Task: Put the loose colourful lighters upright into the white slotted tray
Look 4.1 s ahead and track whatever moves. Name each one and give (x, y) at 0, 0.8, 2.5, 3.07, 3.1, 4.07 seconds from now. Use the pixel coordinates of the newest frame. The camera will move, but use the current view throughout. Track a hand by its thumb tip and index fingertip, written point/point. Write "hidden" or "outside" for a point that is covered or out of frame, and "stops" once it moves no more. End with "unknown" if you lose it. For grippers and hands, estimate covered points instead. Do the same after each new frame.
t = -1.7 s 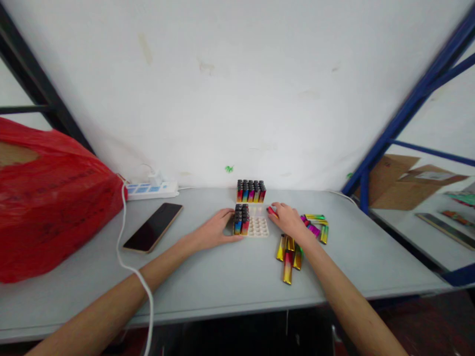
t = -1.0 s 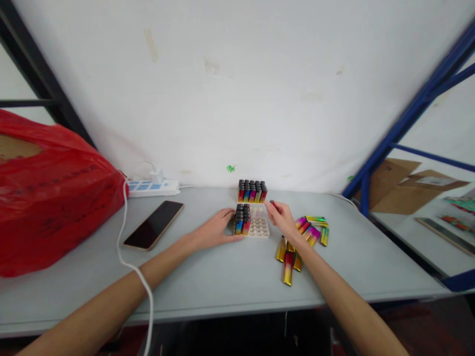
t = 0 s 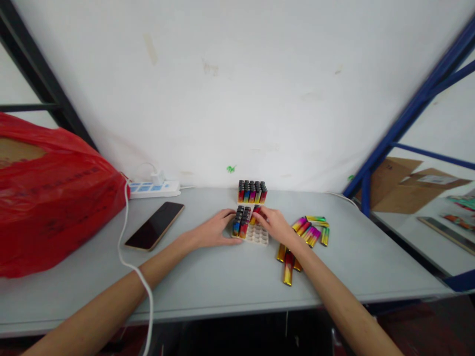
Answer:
green and gold lighter: (316, 219) (316, 219) (278, 203) (271, 206) (270, 206) (253, 217)
right hand: (252, 213)/(258, 220) (252, 220)/(256, 220) (268, 194)/(273, 209) (263, 202)/(266, 213) (263, 203)/(266, 213) (270, 207)/(273, 217)

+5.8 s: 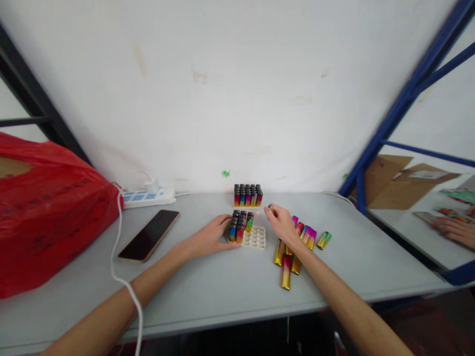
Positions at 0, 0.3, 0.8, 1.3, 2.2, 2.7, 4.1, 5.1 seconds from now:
silver and gold lighter: (272, 211) (262, 217) (250, 228) (249, 227) (249, 227) (249, 227) hidden hidden
green and gold lighter: (324, 240) (324, 240) (324, 240) (324, 240) (268, 205) (263, 216) (251, 230) (248, 229)
right hand: (264, 206)/(272, 218) (257, 214)/(263, 223) (244, 226)/(253, 230) (312, 220)/(311, 221) (258, 199)/(261, 212) (253, 211)/(261, 223) (246, 232)/(254, 233) (319, 229)/(321, 225)

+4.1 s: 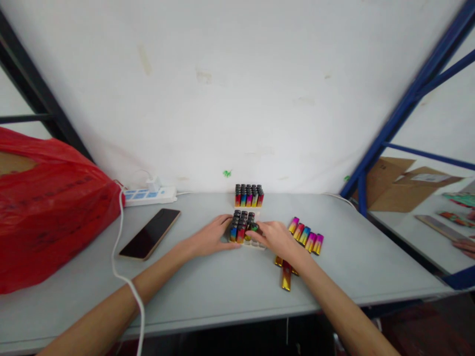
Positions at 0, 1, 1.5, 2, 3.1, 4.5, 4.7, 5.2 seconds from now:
magenta and gold lighter: (318, 244) (318, 244) (319, 218) hidden (258, 231) (250, 231) stops
magenta and gold lighter: (311, 242) (311, 242) (311, 242) (311, 242) (311, 242) (320, 234) (314, 218) (279, 206)
right hand: (247, 232)/(255, 233) (320, 231)/(322, 227) (310, 214)/(308, 215) unknown

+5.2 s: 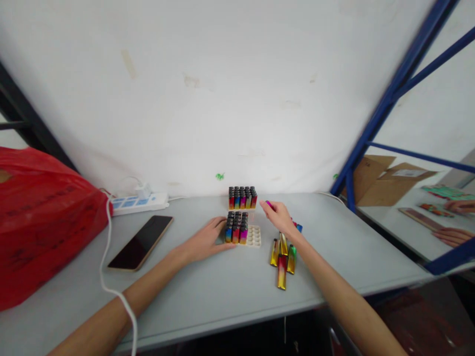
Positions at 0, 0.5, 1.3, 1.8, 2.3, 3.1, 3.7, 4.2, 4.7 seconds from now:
magenta and gold lighter: (272, 208) (268, 218) (253, 220) stops
magenta and gold lighter: (287, 224) (287, 224) (287, 224) (284, 218) (281, 212) (277, 212) (267, 212) stops
right hand: (260, 201)/(269, 216) (259, 214)/(265, 226) (250, 220)/(252, 223) (260, 215)/(259, 211) (276, 213)/(277, 209) (267, 205)/(275, 217) (260, 209)/(264, 218) (262, 211)/(273, 222) (261, 210)/(263, 219)

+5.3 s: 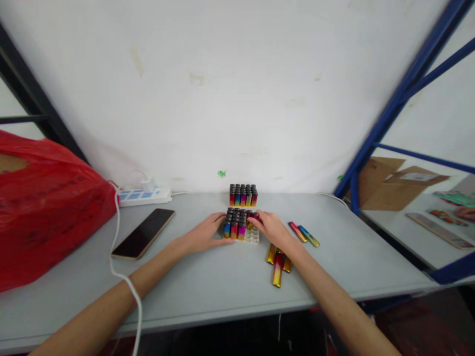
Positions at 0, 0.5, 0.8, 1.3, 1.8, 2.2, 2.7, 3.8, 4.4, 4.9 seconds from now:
blue and gold lighter: (309, 235) (309, 235) (309, 235) (297, 205) (285, 211) (265, 222) (251, 225) (250, 223) (250, 223) hidden
red and gold lighter: (298, 231) (298, 231) (298, 231) (298, 231) (298, 231) (298, 231) (298, 231) (280, 207) (274, 212) (256, 224)
right hand: (248, 218)/(253, 223) (252, 217)/(260, 225) (297, 220)/(296, 218) (289, 201)/(287, 204) (272, 205)/(279, 219) (258, 214)/(263, 224) (249, 226)/(254, 229) (269, 199)/(277, 212) (265, 207)/(268, 218) (254, 219)/(260, 230)

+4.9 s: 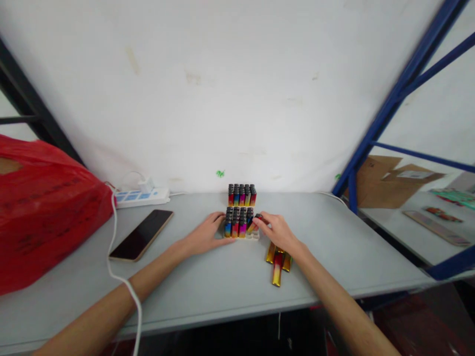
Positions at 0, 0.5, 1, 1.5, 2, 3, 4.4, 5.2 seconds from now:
green and gold lighter: (286, 260) (286, 260) (293, 257) (285, 205) (277, 216) (251, 230) (246, 231) (246, 231)
silver and gold lighter: (280, 243) (280, 243) (280, 243) (280, 243) (280, 243) hidden (271, 203) (264, 214)
right hand: (253, 219)/(259, 230) (265, 218)/(268, 224) (290, 246)/(292, 237) (278, 202)/(277, 207) (267, 211)/(274, 223) (245, 230)/(256, 237) (263, 199)/(264, 210) (258, 211)/(262, 220)

